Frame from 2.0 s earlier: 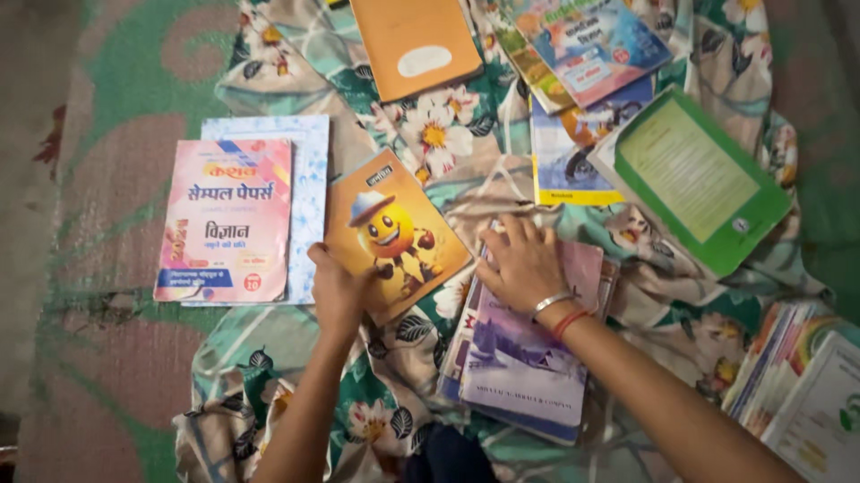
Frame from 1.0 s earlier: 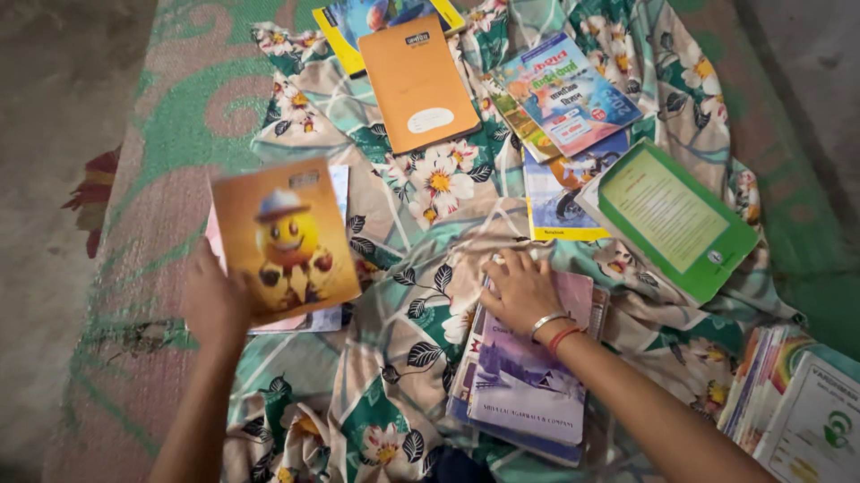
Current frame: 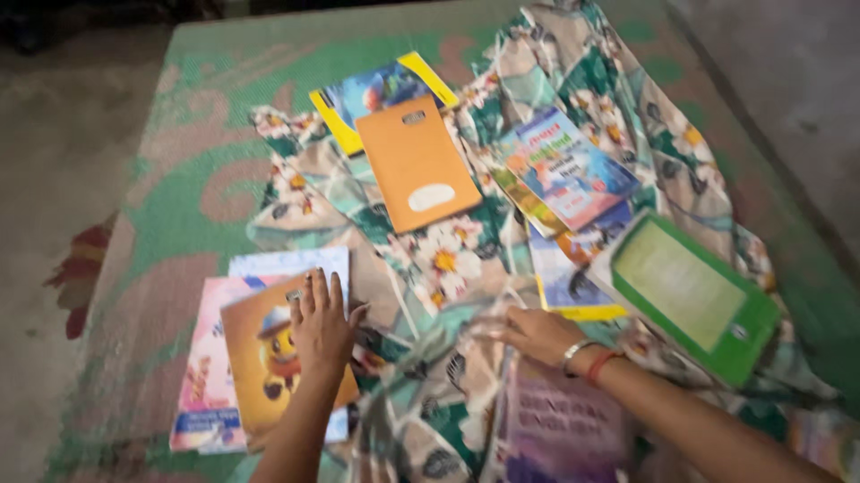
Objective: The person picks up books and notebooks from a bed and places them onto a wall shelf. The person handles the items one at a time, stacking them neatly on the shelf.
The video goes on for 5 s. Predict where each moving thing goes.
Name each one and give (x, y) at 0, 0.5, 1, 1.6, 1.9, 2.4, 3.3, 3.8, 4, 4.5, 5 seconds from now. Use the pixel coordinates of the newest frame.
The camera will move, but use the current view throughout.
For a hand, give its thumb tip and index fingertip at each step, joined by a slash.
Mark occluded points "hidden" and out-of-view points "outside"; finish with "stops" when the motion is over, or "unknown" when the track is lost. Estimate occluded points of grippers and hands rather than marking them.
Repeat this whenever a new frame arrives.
plain orange notebook with white label: (418, 162) (418, 154) (423, 177) (418, 290) stops
yellow and blue motorbike notebook: (575, 266) (575, 266) (575, 266) (575, 266) (597, 250) (586, 215) outside hidden hidden (803, 31) (546, 206)
left hand: (364, 306)/(332, 274) (340, 289)/(310, 263) (338, 284)/(309, 258) (339, 293)/(309, 266) (346, 298)/(313, 267) (351, 303)/(312, 272) unknown
right hand: (499, 335)/(513, 330) (445, 221)/(436, 201) (433, 242)/(436, 232) (548, 279)/(566, 262) (542, 266)/(559, 243) (584, 252)/(585, 244) unknown

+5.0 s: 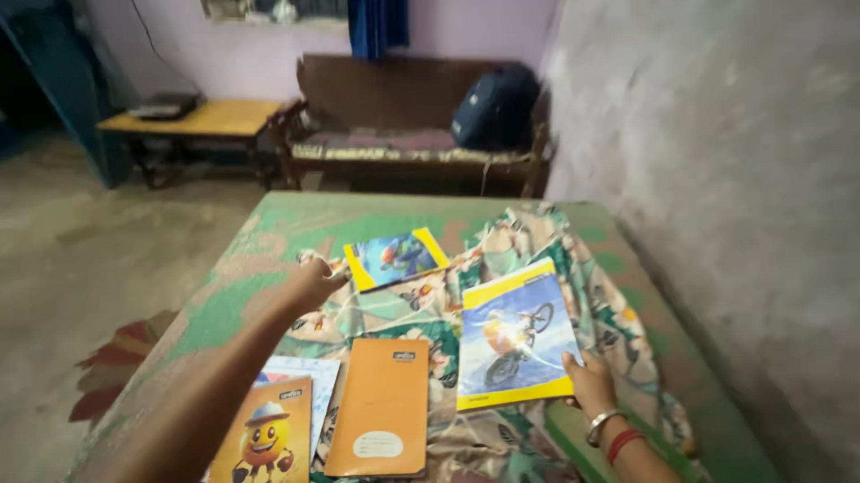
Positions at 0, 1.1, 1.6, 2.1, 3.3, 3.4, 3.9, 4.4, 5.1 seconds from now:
yellow and blue motorbike notebook: (515, 335) (527, 361) stops
yellow and blue sea turtle notebook: (395, 259) (412, 234) (410, 232) (413, 235) (360, 272) (354, 270) (413, 326) outside (646, 469)
left hand: (345, 279)/(326, 287) (377, 270)/(380, 276) (373, 257)/(373, 260) (389, 263)/(389, 266) (333, 295)/(325, 283) (327, 294)/(318, 281) (374, 325)/(354, 286) unknown
right hand: (565, 354)/(564, 356) (486, 346)/(491, 319) (489, 338)/(493, 313) (491, 340)/(495, 315) (489, 340)/(491, 313) (489, 342)/(491, 317) (507, 376)/(514, 363) outside outside

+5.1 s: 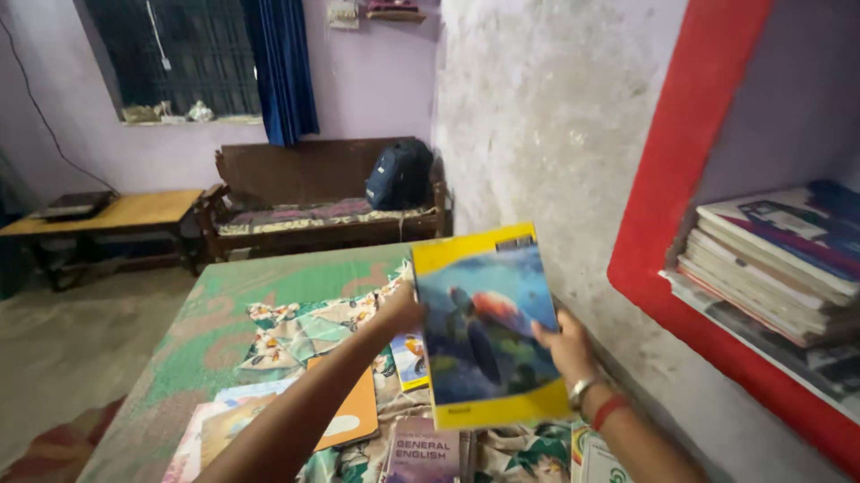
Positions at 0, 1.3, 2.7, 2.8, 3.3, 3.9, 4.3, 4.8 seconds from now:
yellow and blue sea turtle notebook: (486, 329) (572, 413) (614, 237) (610, 244) (584, 383) (495, 390) (515, 372) (625, 342)
left hand: (426, 310)/(411, 294) (479, 407)/(485, 409) (542, 219)/(544, 227) (538, 219)/(541, 230) (540, 332)/(533, 326) (461, 358)/(452, 346) (486, 353)/(469, 344) (566, 323)/(549, 285)
right hand: (533, 325)/(537, 312) (610, 415)/(613, 411) (724, 303)/(726, 287) (690, 304)/(697, 284) (621, 402)/(638, 410) (522, 402)/(536, 400) (547, 386)/(558, 380) (707, 373)/(705, 350)

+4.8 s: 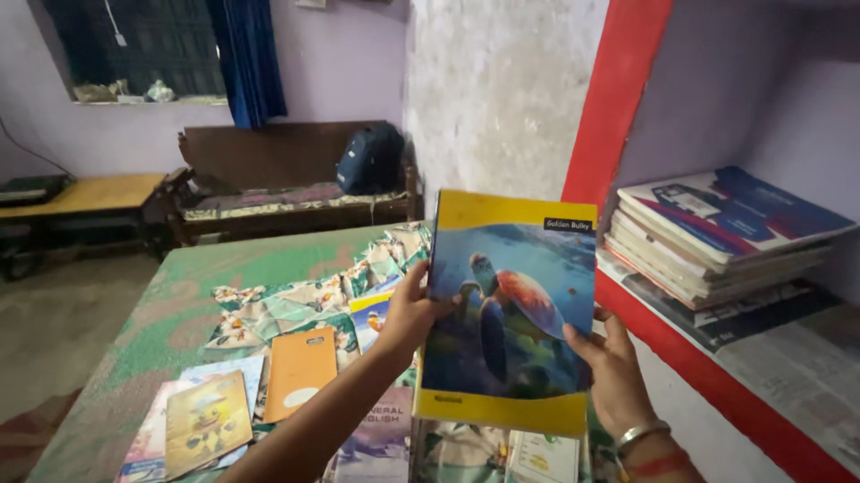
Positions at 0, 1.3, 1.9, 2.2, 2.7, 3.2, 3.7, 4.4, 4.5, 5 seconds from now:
yellow and blue sea turtle notebook: (509, 311) (492, 301) (588, 288) (632, 253) (717, 204) (712, 202) (709, 194) (716, 200) (718, 197) (691, 202)
left hand: (461, 297)/(449, 267) (417, 300)/(422, 308) (452, 290)/(449, 292) (464, 299)/(458, 296) (444, 306)/(439, 306) (461, 313)/(455, 310) (451, 327)/(440, 320) (384, 334)/(382, 322) (354, 331)/(357, 324) (323, 290)/(322, 290)
right hand: (570, 331)/(574, 314) (532, 347)/(542, 326) (634, 341)/(645, 321) (674, 309)/(685, 294) (695, 233)/(763, 207) (692, 245)/(697, 229) (695, 236)/(696, 220) (705, 234)/(693, 225) (706, 240)/(694, 221) (580, 304)/(559, 278)

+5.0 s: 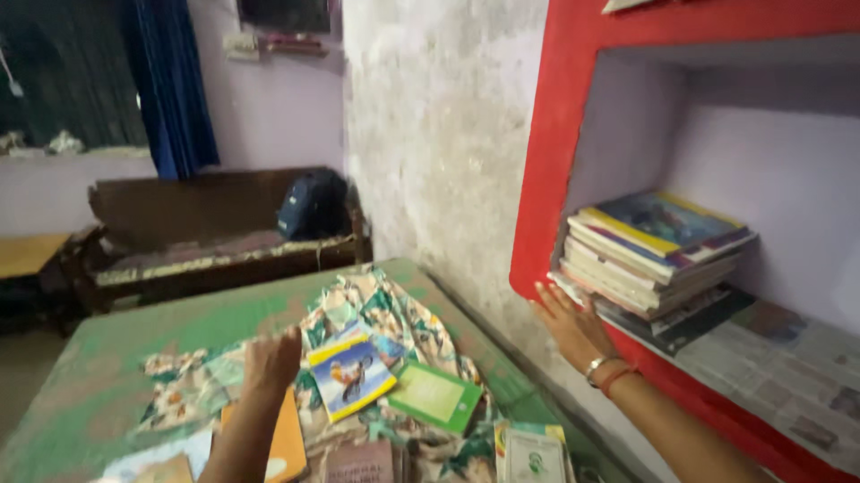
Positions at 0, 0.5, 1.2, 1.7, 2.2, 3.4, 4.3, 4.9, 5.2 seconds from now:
yellow and blue motorbike notebook: (351, 374) (351, 374) (351, 374) (351, 374) (351, 374) (413, 363) (471, 265) (459, 258) (431, 277)
left hand: (290, 339)/(289, 339) (288, 370)/(288, 365) (381, 436)/(367, 410) (379, 434)/(371, 416) (382, 432)/(369, 411) (421, 418)/(418, 416) (448, 255)/(451, 255) (424, 240)/(432, 239) (402, 246)/(403, 237)
right hand: (558, 329)/(536, 305) (448, 388)/(433, 376) (424, 413)/(406, 390) (420, 420)/(419, 385) (414, 421)/(416, 389) (436, 374)/(438, 363) (477, 253)/(485, 233) (437, 283)/(428, 251) (455, 305)/(453, 277)

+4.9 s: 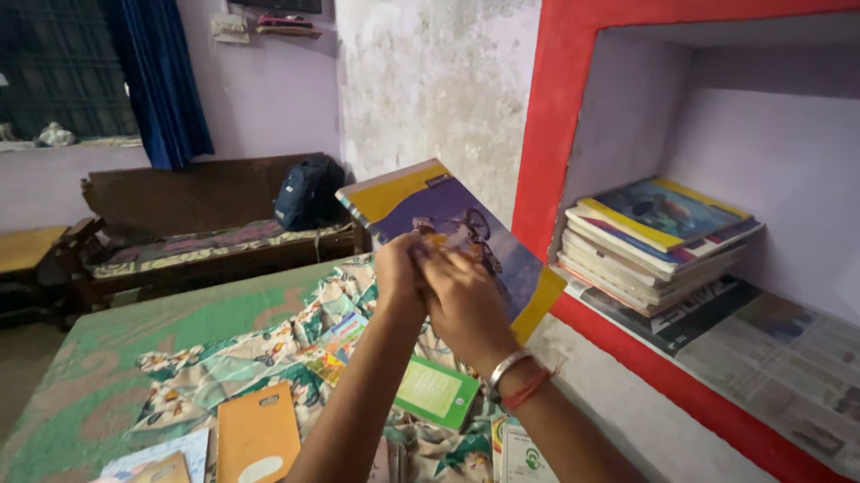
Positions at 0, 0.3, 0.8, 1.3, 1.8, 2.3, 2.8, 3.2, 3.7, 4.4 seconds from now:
yellow and blue motorbike notebook: (454, 251) (425, 270) (338, 340) (408, 352) (501, 390) (517, 406) (499, 403) (487, 377) (520, 292) (547, 225)
left hand: (416, 234)/(425, 233) (393, 241)/(394, 231) (318, 312)/(319, 301) (370, 315)/(368, 309) (399, 467)/(389, 459) outside/(350, 439) (418, 432)/(396, 430) (437, 368)/(435, 385) (463, 279)/(468, 280) (490, 254)/(477, 218)
right hand: (428, 282)/(419, 248) (450, 301)/(448, 272) (556, 427)/(571, 417) (449, 352)/(444, 366) (523, 379)/(527, 375) (542, 395)/(545, 393) (520, 389)/(522, 386) (510, 354)/(508, 359) (573, 269)/(565, 262) (590, 273)/(591, 257)

